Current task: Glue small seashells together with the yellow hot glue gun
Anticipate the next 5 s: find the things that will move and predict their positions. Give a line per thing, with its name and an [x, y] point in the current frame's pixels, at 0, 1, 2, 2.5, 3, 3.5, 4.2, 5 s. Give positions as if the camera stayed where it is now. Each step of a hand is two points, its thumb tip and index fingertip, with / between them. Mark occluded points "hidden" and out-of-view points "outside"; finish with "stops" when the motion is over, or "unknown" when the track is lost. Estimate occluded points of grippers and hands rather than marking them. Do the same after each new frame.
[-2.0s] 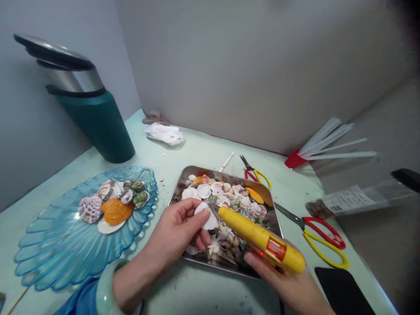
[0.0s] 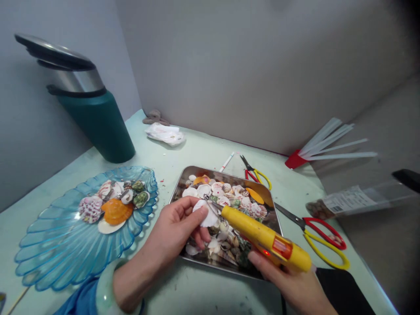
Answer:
yellow hot glue gun: [266, 239] [270, 238] [236, 219] [239, 201] stops
left hand: [212, 206]/[209, 214] [212, 204]/[207, 211] [209, 205]/[204, 209] [211, 206]/[207, 208] [212, 208]/[209, 210] [215, 210]/[209, 212] [217, 213]/[208, 215] [217, 215]/[210, 216]
right hand: [249, 249]/[249, 251] [249, 246]/[249, 243] [241, 222]/[236, 216] [220, 214]/[225, 231] [218, 214]/[225, 232] [219, 214]/[228, 233] [220, 217]/[229, 235] [220, 218]/[230, 236]

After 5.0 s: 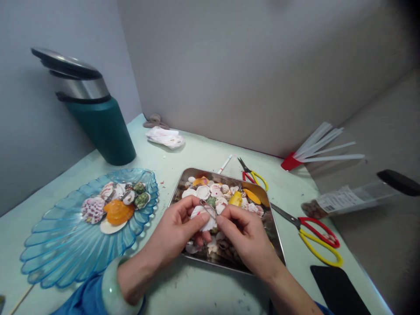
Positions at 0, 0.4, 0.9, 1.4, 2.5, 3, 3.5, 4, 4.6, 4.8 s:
left hand: [215, 213]/[208, 215] [215, 213]/[208, 215] [215, 214]/[207, 216] [216, 212]/[210, 214] [203, 201]/[200, 206] [203, 200]/[201, 205] [204, 200]/[201, 205] [207, 201]/[206, 203] [208, 207]/[214, 204] [207, 208]/[214, 207]
right hand: [218, 216]/[228, 233] [219, 217]/[228, 234] [219, 217]/[228, 235] [219, 216]/[227, 233] [218, 220]/[226, 237] [219, 217]/[227, 234] [217, 219]/[226, 239] [222, 214]/[229, 234] [224, 212]/[216, 201] [220, 215]/[209, 214]

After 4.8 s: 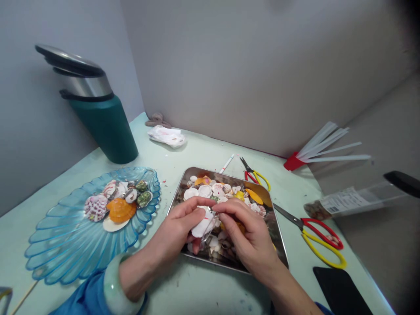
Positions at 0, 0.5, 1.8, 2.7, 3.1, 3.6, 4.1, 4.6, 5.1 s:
white and purple scallop shell with metal clip: [203, 222] [210, 207] [208, 211] [209, 212] [214, 205] [215, 205] [207, 212] [203, 219] [204, 221]
left hand: [210, 208]/[216, 206] [196, 188]/[215, 207] [213, 208]/[209, 194] [214, 208]/[210, 197] [212, 206]/[200, 186] [216, 217]/[212, 199] [203, 203]/[210, 203] [204, 199]/[209, 218] [204, 201]/[209, 218]
right hand: [223, 215]/[212, 213] [227, 209]/[222, 210] [222, 214]/[223, 227] [224, 217]/[223, 229] [227, 211]/[227, 223] [228, 210]/[225, 223] [224, 211]/[220, 213] [219, 217]/[217, 220] [220, 219]/[218, 220]

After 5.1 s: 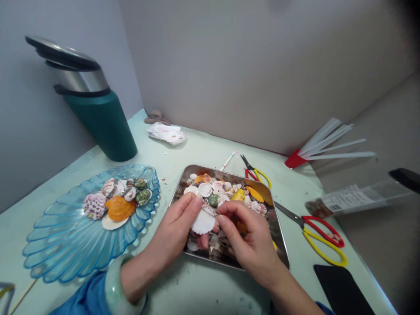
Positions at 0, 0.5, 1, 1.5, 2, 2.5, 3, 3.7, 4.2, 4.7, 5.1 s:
left hand: [204, 199]/[209, 216] [215, 207]/[213, 211] [214, 206]/[211, 218] [216, 208]/[211, 219] [217, 206]/[213, 206] [209, 200]/[209, 211] [209, 201]/[212, 205] [214, 207]/[211, 213] [215, 207]/[215, 207] [218, 213]/[211, 212] [218, 212]/[214, 215]
right hand: [221, 217]/[219, 218] [223, 213]/[223, 218] [221, 215]/[220, 223] [220, 215]/[224, 227] [221, 216]/[224, 228] [220, 217]/[222, 229] [221, 214]/[225, 227] [220, 220]/[223, 232] [221, 215]/[225, 228] [221, 214]/[218, 217] [222, 215]/[218, 219]

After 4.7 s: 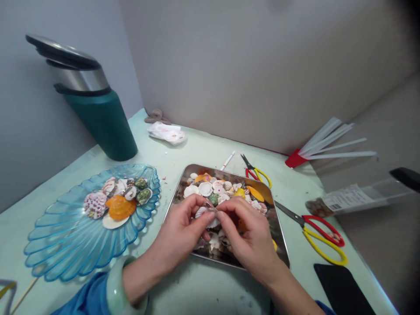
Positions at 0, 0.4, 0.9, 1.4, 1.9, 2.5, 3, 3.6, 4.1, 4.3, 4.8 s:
white and purple scallop shell with metal clip: [207, 217] [207, 217] [207, 218] [205, 215] [206, 220] [208, 215] [206, 221] [202, 220] [215, 207] [215, 208] [212, 205]
left hand: [218, 212]/[211, 211] [218, 211]/[214, 214] [217, 213]/[212, 217] [218, 209]/[212, 206] [214, 202]/[210, 214] [219, 208]/[218, 205] [217, 213]/[219, 192] [214, 213]/[215, 193] [211, 199]/[216, 196] [216, 207]/[220, 200] [214, 200]/[215, 210]
right hand: [221, 213]/[218, 216] [223, 214]/[219, 218] [222, 215]/[220, 223] [221, 213]/[220, 218] [219, 216]/[218, 219] [224, 210]/[226, 219] [212, 238]/[209, 201] [208, 237]/[210, 208] [221, 212]/[221, 202] [225, 207]/[222, 203] [218, 214]/[219, 214]

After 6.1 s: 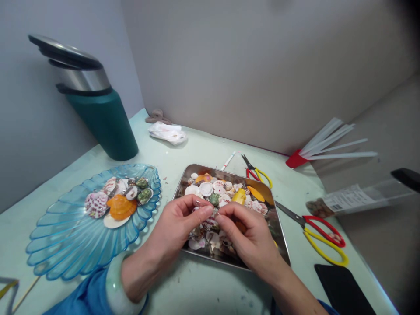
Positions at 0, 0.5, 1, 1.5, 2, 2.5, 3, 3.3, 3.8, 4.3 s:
white and purple scallop shell with metal clip: [209, 212] [211, 212] [214, 213] [216, 215] [217, 202] [218, 200] [219, 200] [220, 201] [217, 194] [212, 194]
left hand: [217, 206]/[210, 212] [208, 196]/[204, 203] [210, 198]/[209, 202] [209, 199]/[211, 205] [210, 199]/[208, 199] [209, 198]/[204, 203] [210, 198]/[205, 201] [215, 209]/[208, 197] [216, 203]/[213, 196] [204, 191]/[203, 189]
right hand: [218, 216]/[220, 226] [226, 208]/[227, 221] [230, 204]/[231, 219] [232, 203]/[235, 221] [230, 205]/[229, 211] [229, 206]/[227, 208] [230, 207]/[229, 208] [233, 203]/[232, 206] [229, 207]/[226, 205] [231, 209]/[226, 207]

